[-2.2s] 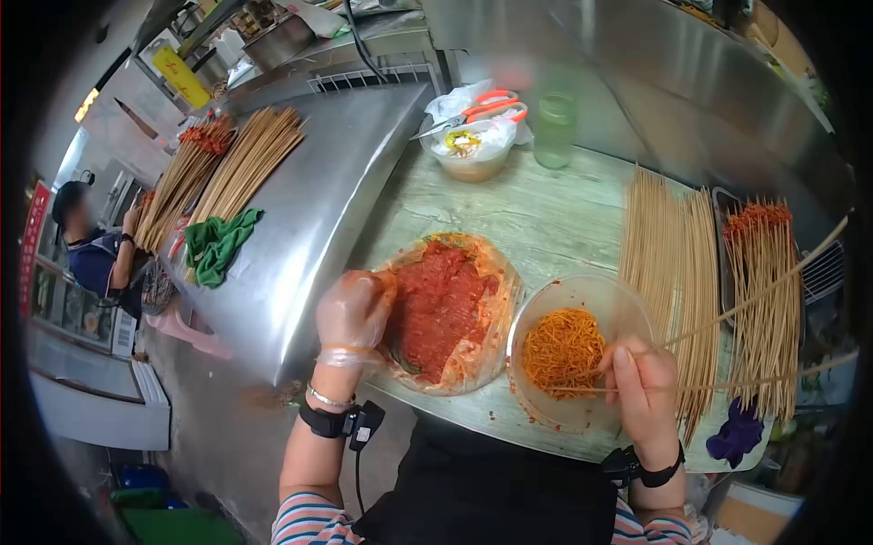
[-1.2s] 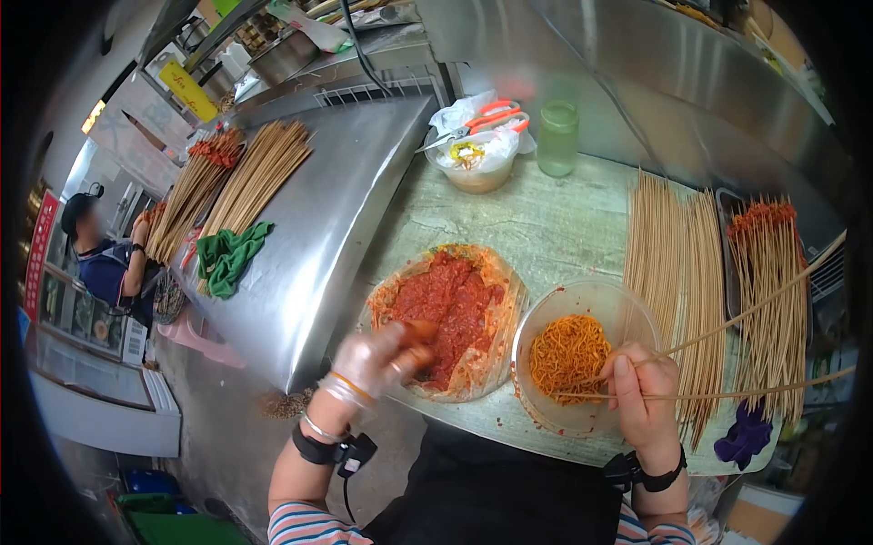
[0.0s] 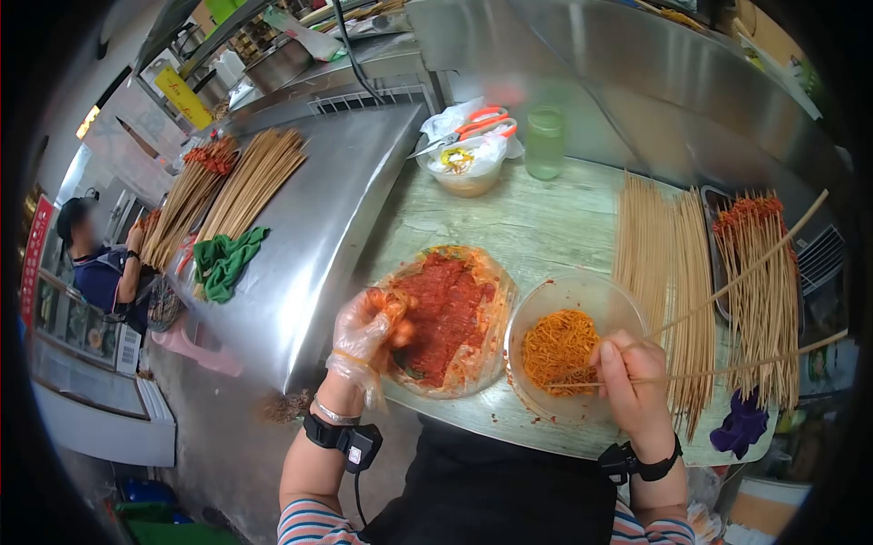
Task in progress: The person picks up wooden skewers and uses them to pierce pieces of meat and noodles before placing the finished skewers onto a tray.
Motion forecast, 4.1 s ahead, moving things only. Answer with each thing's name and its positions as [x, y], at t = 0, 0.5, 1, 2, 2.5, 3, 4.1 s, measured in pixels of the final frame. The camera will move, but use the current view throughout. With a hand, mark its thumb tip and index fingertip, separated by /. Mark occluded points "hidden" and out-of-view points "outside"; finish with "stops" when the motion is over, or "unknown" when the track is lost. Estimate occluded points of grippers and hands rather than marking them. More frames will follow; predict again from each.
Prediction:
pair of wooden skewers: [668, 356] [727, 366] [711, 359] [711, 357] [707, 353] [711, 353] [720, 356]
piece of red marinated meat: [393, 305] [430, 323] [455, 329] stops
left hand: [395, 309]/[398, 303] [439, 327]/[433, 310] [448, 323]/[458, 317] [451, 325]/[462, 319] [451, 325]/[461, 321] [452, 325]/[461, 322] [442, 317]/[459, 316]
right hand: [606, 350]/[600, 363] [689, 338]/[666, 353] [641, 328]/[625, 348] [654, 326]/[631, 346] [695, 319]/[661, 336] [664, 321]/[638, 339] [721, 324]/[684, 334]

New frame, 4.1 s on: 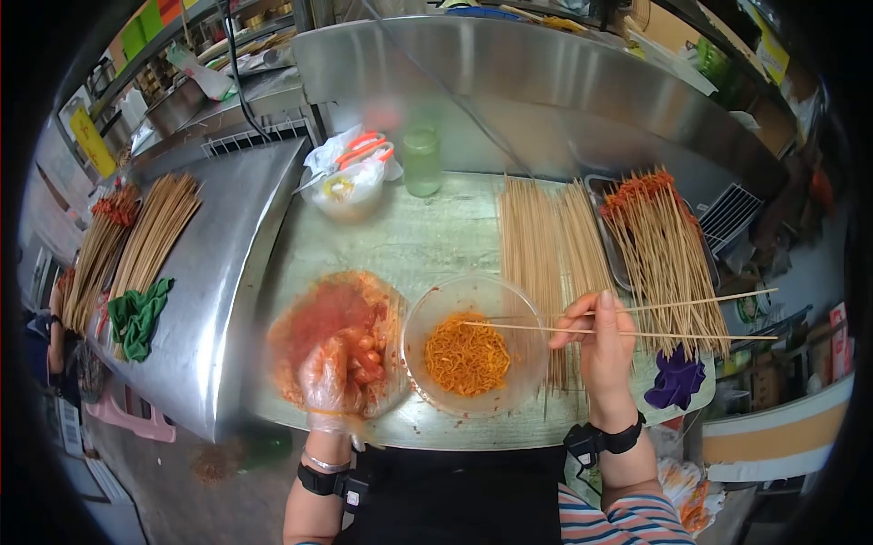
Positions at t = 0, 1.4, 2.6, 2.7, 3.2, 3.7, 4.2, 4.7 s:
pair of wooden skewers: [618, 322] [591, 383] [568, 339] [567, 339] [572, 323] [581, 319] [547, 396] [532, 415]
piece of red marinated meat: [351, 346] [395, 357] [400, 372] [403, 373] [405, 373] [407, 371] [359, 354] [357, 351]
small clump of orange noodles: [471, 324] [407, 364] [407, 372] [409, 373] [412, 373] [414, 372] [358, 366] [359, 356]
left hand: [337, 339]/[354, 337] [358, 343]/[406, 332] [406, 377]/[416, 357] [402, 378]/[413, 360] [408, 381]/[417, 354] [399, 367]/[417, 356] [328, 345]/[362, 321] [340, 352]/[351, 326]
right hand: [611, 293]/[576, 311] [619, 359]/[562, 376] [591, 307]/[559, 328] [595, 305]/[565, 328] [592, 284]/[565, 312] [584, 286]/[555, 314] [566, 392]/[524, 382] [539, 427]/[508, 402]

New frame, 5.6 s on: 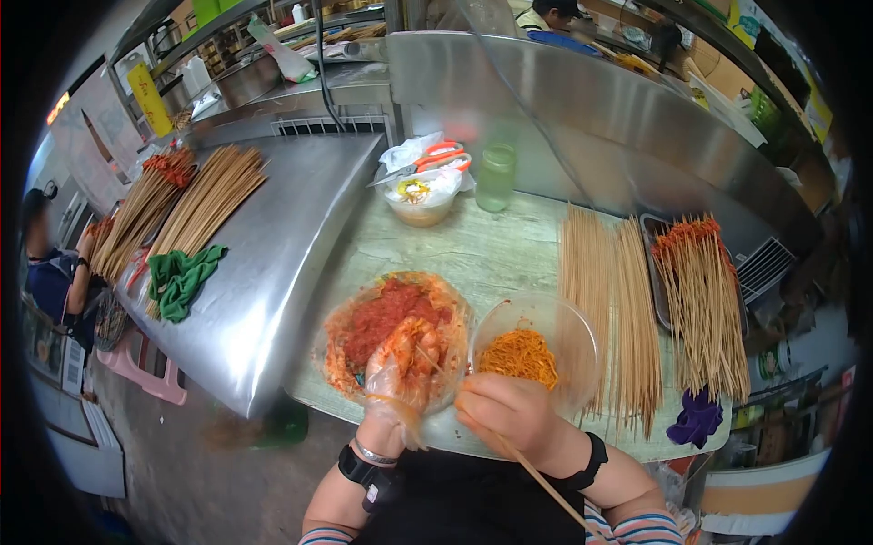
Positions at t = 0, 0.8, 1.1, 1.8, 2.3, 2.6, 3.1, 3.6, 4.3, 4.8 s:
pair of wooden skewers: [495, 433] [689, 328] [724, 304] hidden hidden hidden hidden hidden hidden hidden
pair of wooden skewers: hidden hidden hidden hidden [634, 314] [648, 292] [680, 266] [622, 371] stops
piece of red marinated meat: [417, 349] [623, 227] [701, 229] hidden hidden hidden hidden hidden hidden hidden
left hand: [404, 337]/[414, 325] [386, 325]/[385, 297] [402, 312]/[401, 288] [398, 323]/[398, 312] [389, 338]/[398, 313] [395, 330]/[399, 315] [393, 331]/[402, 316] [335, 326]/[338, 308] [362, 318]/[353, 320] [354, 337]/[355, 332]
right hand: [457, 418]/[462, 405] [705, 323]/[697, 320] [732, 280]/[724, 274] [608, 305]/[614, 307] [623, 308]/[625, 315] [641, 278]/[642, 287] [699, 251]/[690, 252] [567, 356]/[563, 370] [560, 358]/[554, 370] [558, 362]/[555, 371]

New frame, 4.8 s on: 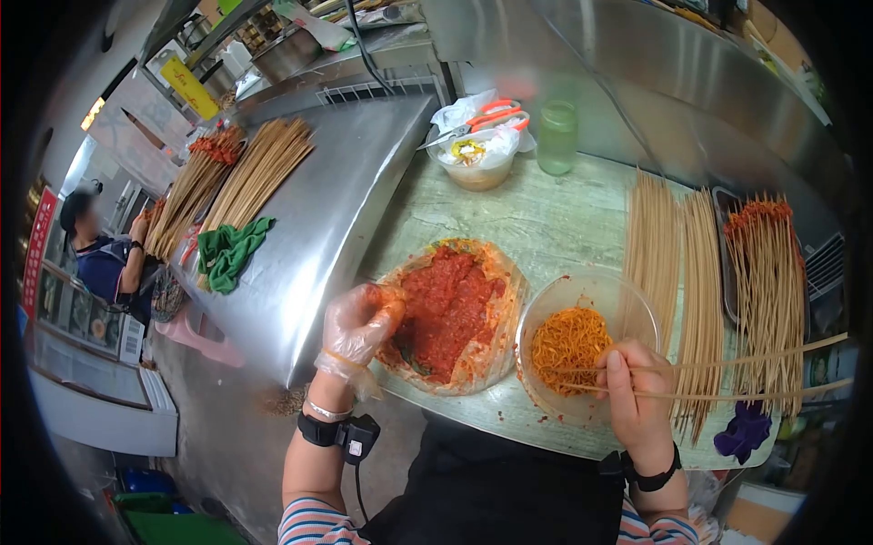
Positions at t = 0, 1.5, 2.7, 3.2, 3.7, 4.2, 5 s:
pair of wooden skewers: [682, 380] [691, 380] [721, 359] [712, 354] [710, 338] [675, 370] [669, 349]
piece of red marinated meat: [391, 298] [424, 323] [474, 329] [475, 330] [473, 328] [473, 355] [483, 361]
small clump of orange noodles: hidden hidden hidden hidden [562, 323] [483, 355] [494, 359]
left hand: [395, 311]/[396, 306] [429, 318]/[438, 314] [472, 320]/[478, 311] [469, 321]/[475, 310] [464, 319]/[474, 315] [444, 337]/[487, 337] [491, 373]/[503, 361]
right hand: [611, 357]/[607, 366] [616, 358]/[609, 372] [662, 330]/[639, 343] [638, 318]/[621, 338] [721, 308]/[684, 323] [694, 338]/[643, 358] [692, 312]/[655, 335]

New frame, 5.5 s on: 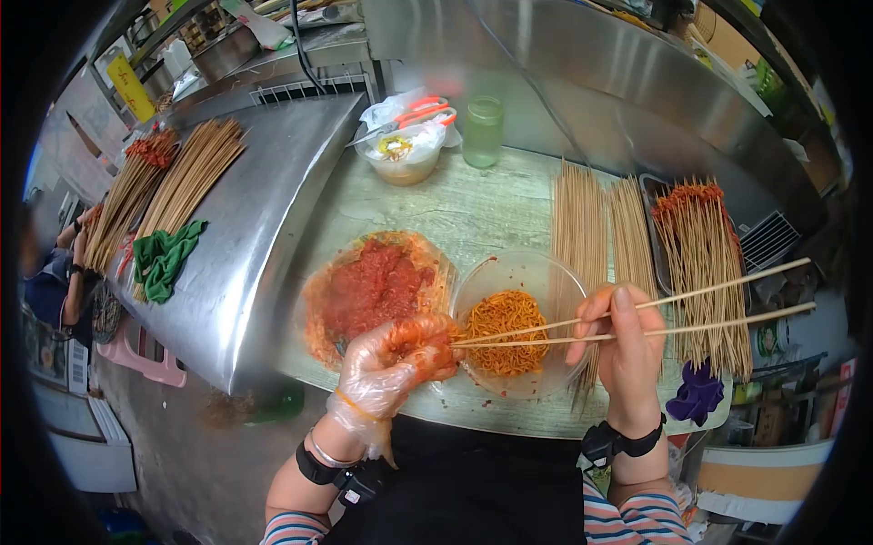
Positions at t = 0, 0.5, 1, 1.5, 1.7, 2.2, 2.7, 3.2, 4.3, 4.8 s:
pair of wooden skewers: [628, 323] [620, 319] [594, 393] [519, 417] [524, 443] [522, 436] [685, 281] [716, 277] hidden hidden
pair of wooden skewers: hidden hidden hidden hidden hidden hidden hidden hidden [671, 264] [625, 323]
piece of red marinated meat: [432, 342] [424, 333] [412, 316] [399, 304] [400, 315] [504, 231] [602, 151] [688, 198] hidden hidden
small clump of orange noodles: [450, 339] [440, 327] [416, 311] [404, 289] hidden hidden hidden hidden hidden hidden
left hand: [432, 348]/[440, 326] [405, 332]/[430, 321] [390, 315]/[406, 292] [377, 310]/[385, 287] [374, 314]/[373, 288] [381, 322]/[379, 291] [349, 301]/[335, 264] [366, 306]/[357, 282] [334, 298]/[330, 275] [375, 289]/[375, 275]
right hand: [626, 289]/[592, 314] [634, 286]/[596, 308] [589, 385]/[549, 380] [492, 425]/[486, 402] [476, 424]/[482, 402] [461, 394]/[465, 376] [698, 299]/[686, 288] [722, 260]/[712, 252] [713, 236]/[700, 236] [555, 328]/[554, 330]

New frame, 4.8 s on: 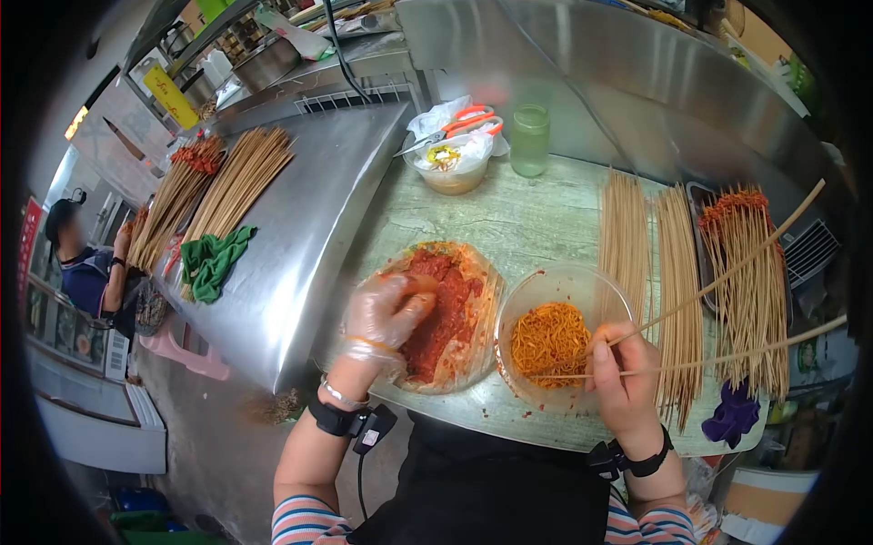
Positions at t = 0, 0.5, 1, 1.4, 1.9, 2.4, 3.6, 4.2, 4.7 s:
pair of wooden skewers: [664, 343] [678, 337] [678, 356] [713, 354] [700, 345] [702, 335] [701, 338] [688, 395] [676, 362]
piece of red marinated meat: hidden hidden [417, 309] [438, 322] [439, 324] [445, 333] [454, 341] [491, 344] [477, 347]
small clump of orange noodles: hidden hidden hidden hidden hidden hidden [548, 330] [515, 348] [499, 346]
left hand: [423, 300]/[423, 286] [462, 283]/[447, 280] [417, 316]/[423, 297] [435, 321]/[446, 317] [444, 334]/[444, 317] [450, 338]/[452, 325] [454, 352]/[455, 333] [473, 334]/[499, 330] [477, 356]/[483, 332]
right hand: [596, 346]/[595, 347] [598, 346]/[598, 342] [594, 352]/[591, 361] [676, 326]/[650, 338] [640, 307]/[622, 325] [692, 303]/[658, 321] [673, 306]/[642, 327] [709, 372]/[661, 379] [710, 333]/[671, 349]

